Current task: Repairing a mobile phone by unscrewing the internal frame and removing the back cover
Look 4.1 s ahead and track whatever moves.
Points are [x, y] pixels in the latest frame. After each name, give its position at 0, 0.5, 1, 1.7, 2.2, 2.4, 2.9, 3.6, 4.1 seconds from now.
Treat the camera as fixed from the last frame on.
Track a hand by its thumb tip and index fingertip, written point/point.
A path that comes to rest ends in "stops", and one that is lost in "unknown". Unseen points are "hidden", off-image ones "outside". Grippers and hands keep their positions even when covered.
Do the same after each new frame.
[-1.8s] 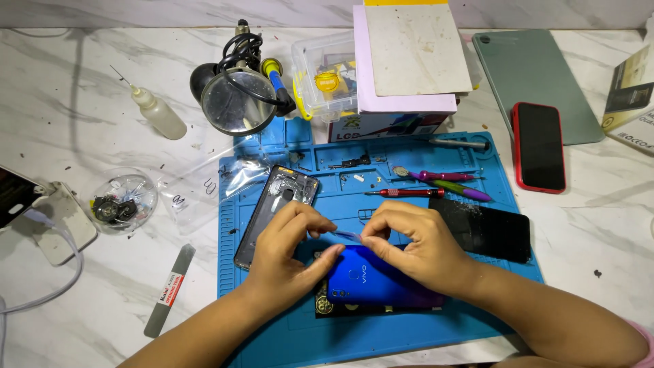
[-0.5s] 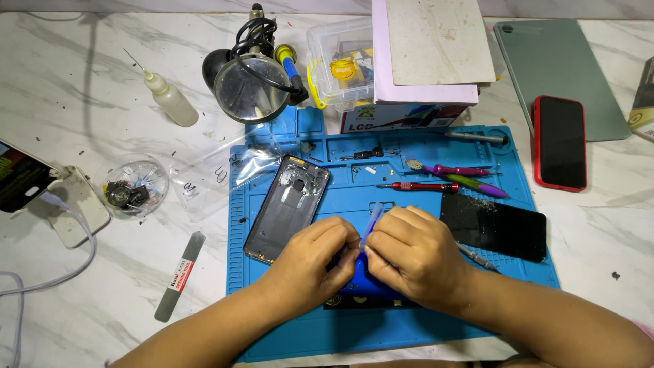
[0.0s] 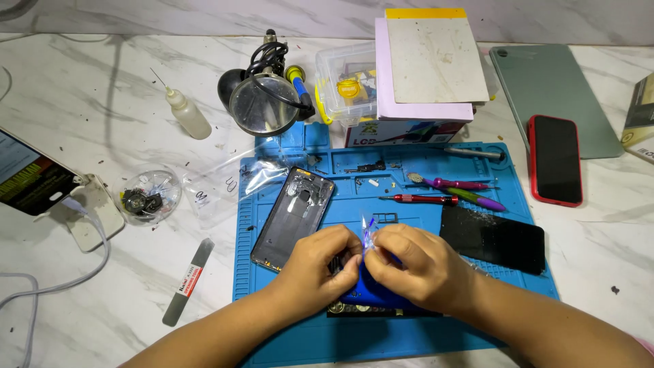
small clear zip bag: [368, 231] [359, 235] [374, 224] [368, 228] [361, 228] [352, 238] [347, 236] [348, 237] [349, 243]
left hand: [358, 259]/[355, 260] [358, 258]/[353, 260] [347, 233]/[339, 203] [349, 238]/[345, 218] [347, 233]/[344, 211] [361, 252]/[356, 218] [356, 242]/[352, 223] [357, 245]/[354, 229] [359, 244]/[357, 231]
right hand: [375, 256]/[371, 255] [366, 247]/[355, 228] [382, 234]/[362, 226] [371, 240]/[371, 235] [372, 238]/[380, 237] [369, 242]/[375, 241] [367, 244]/[364, 247] [375, 233]/[366, 241] [368, 245]/[369, 249]

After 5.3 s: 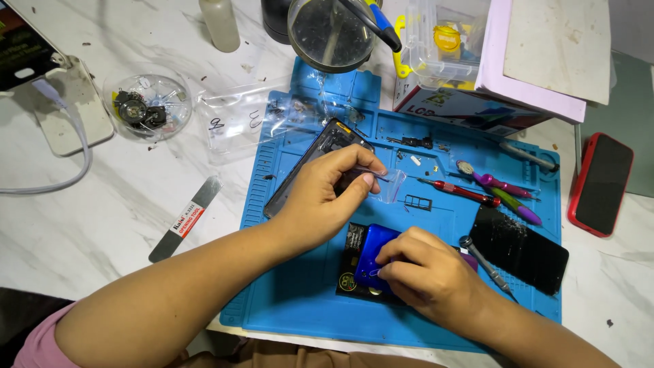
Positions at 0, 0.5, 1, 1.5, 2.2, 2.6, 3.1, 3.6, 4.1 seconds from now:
right hand: [385, 272]/[382, 275] [377, 280]/[381, 279] [370, 283]/[372, 277] [379, 290]/[368, 279] [385, 286]/[370, 274] [382, 280]/[367, 267] [378, 284]/[369, 273] [376, 282]/[361, 267] [396, 261]/[382, 255]

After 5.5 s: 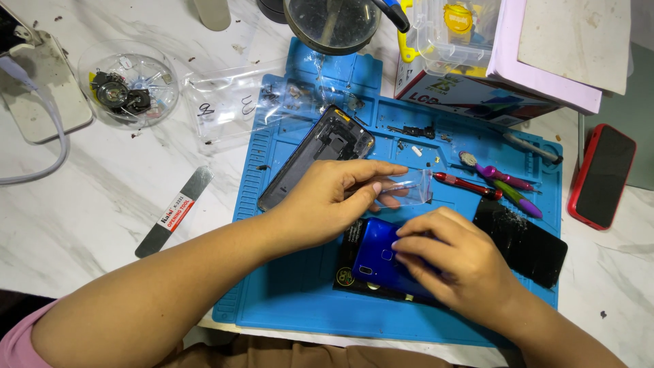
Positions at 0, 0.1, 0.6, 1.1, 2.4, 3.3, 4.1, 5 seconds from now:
small clear zip bag: [409, 187] [409, 187] [406, 164] [391, 142] [379, 191] [379, 191] [379, 191] [385, 194]
left hand: [378, 188]/[407, 173] [377, 187]/[407, 173] [374, 169]/[399, 151] [361, 148]/[383, 129] [354, 162]/[371, 140] [334, 156]/[329, 93] [340, 159]/[344, 116] [374, 201]/[391, 167]
right hand: [398, 256]/[393, 247] [384, 281]/[387, 250] [384, 302]/[385, 232] [386, 295]/[383, 234] [402, 303]/[386, 236] [403, 301]/[390, 238] [371, 273]/[377, 264] [380, 257]/[388, 258]

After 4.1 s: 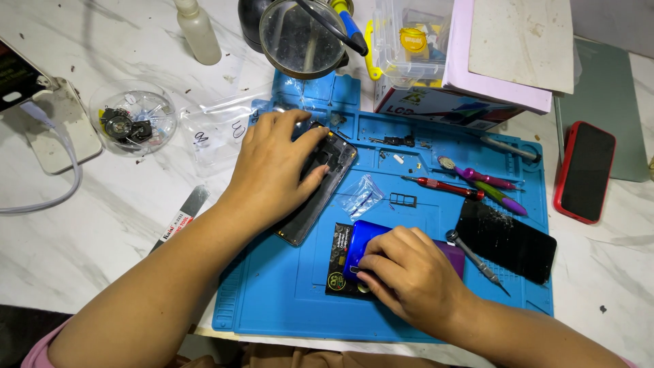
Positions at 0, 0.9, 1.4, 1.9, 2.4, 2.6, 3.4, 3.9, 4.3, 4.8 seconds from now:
small clear zip bag: [361, 197] [368, 199] [380, 200] [378, 202] [365, 191] stops
blue phone back cover with black inside: [314, 188] [314, 188] [314, 188] [314, 188] [314, 188] [324, 181] [317, 189] [369, 215] [376, 235] [340, 208]
left hand: [324, 170]/[324, 130] [359, 206]/[371, 173] [358, 201]/[375, 172] [360, 204]/[376, 178] [359, 194]/[364, 171] [346, 186]/[350, 154] [320, 182]/[331, 120] [363, 207]/[368, 143] [373, 219]/[374, 151] [332, 164]/[343, 126]
right hand: [357, 274]/[362, 265] [364, 257]/[372, 258] [404, 189]/[400, 188] [395, 199]/[392, 201] [410, 309]/[397, 242] [413, 304]/[399, 238] [416, 308]/[400, 243] [418, 234]/[416, 210] [408, 244]/[402, 235] [413, 200]/[406, 191]

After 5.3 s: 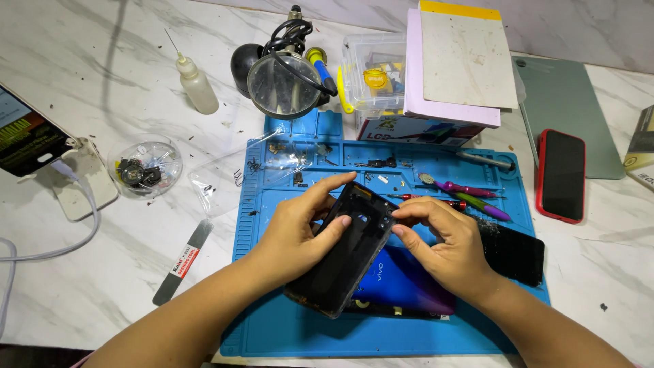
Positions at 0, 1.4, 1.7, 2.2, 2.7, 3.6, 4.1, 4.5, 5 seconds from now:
blue phone back cover with black inside: [342, 248] [367, 266] [354, 281] [339, 277] [348, 255] [320, 207] [325, 209] [324, 217] [364, 304]
silver precision screwdriver: hidden hidden hidden hidden [472, 267] [472, 267] [472, 267] [460, 246] [499, 286]
left hand: [343, 220]/[352, 177] [379, 287]/[373, 266] [372, 334]/[351, 330] [364, 345]/[365, 343] [322, 295]/[320, 290] [329, 207]/[312, 199] [332, 214]/[318, 206] [324, 215]/[309, 208] [379, 281]/[363, 225]
right hand: [397, 223]/[395, 210] [406, 285]/[420, 266] [441, 282]/[449, 255] [433, 276]/[442, 256] [478, 205]/[481, 193] [427, 209]/[421, 195] [457, 242]/[466, 243] [465, 259]/[476, 258] [447, 291]/[455, 277]

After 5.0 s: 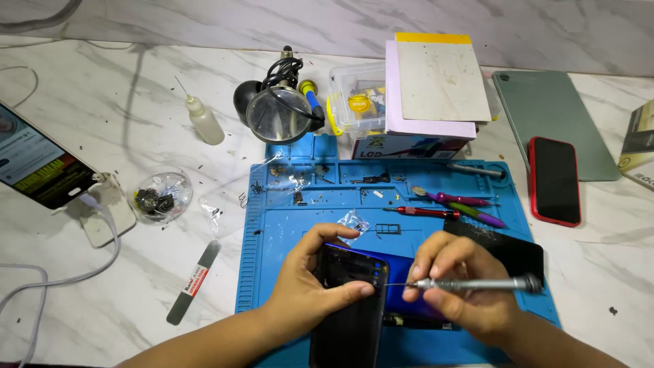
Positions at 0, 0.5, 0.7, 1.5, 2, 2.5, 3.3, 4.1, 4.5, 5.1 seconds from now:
blue phone back cover with black inside: [349, 307] [349, 303] [352, 302] [377, 330] outside outside outside outside [381, 327] [376, 309]
silver precision screwdriver: [470, 284] [414, 319] [409, 317] [440, 341] outside outside outside [561, 336] [468, 282] [469, 293]
left hand: [370, 289]/[353, 238] [357, 269]/[355, 235] [356, 267]/[358, 241] [372, 303]/[387, 265] [403, 361]/[408, 332] [402, 362]/[406, 334] outside/[412, 344] [370, 345]/[372, 317] [333, 312]/[331, 278] [334, 314]/[326, 284]
right hand: [429, 293]/[435, 280] [392, 309]/[402, 306] [389, 307]/[396, 306] [416, 334]/[421, 331] outside outside outside [511, 336]/[519, 325] [472, 295]/[470, 272] [430, 210]/[422, 196]

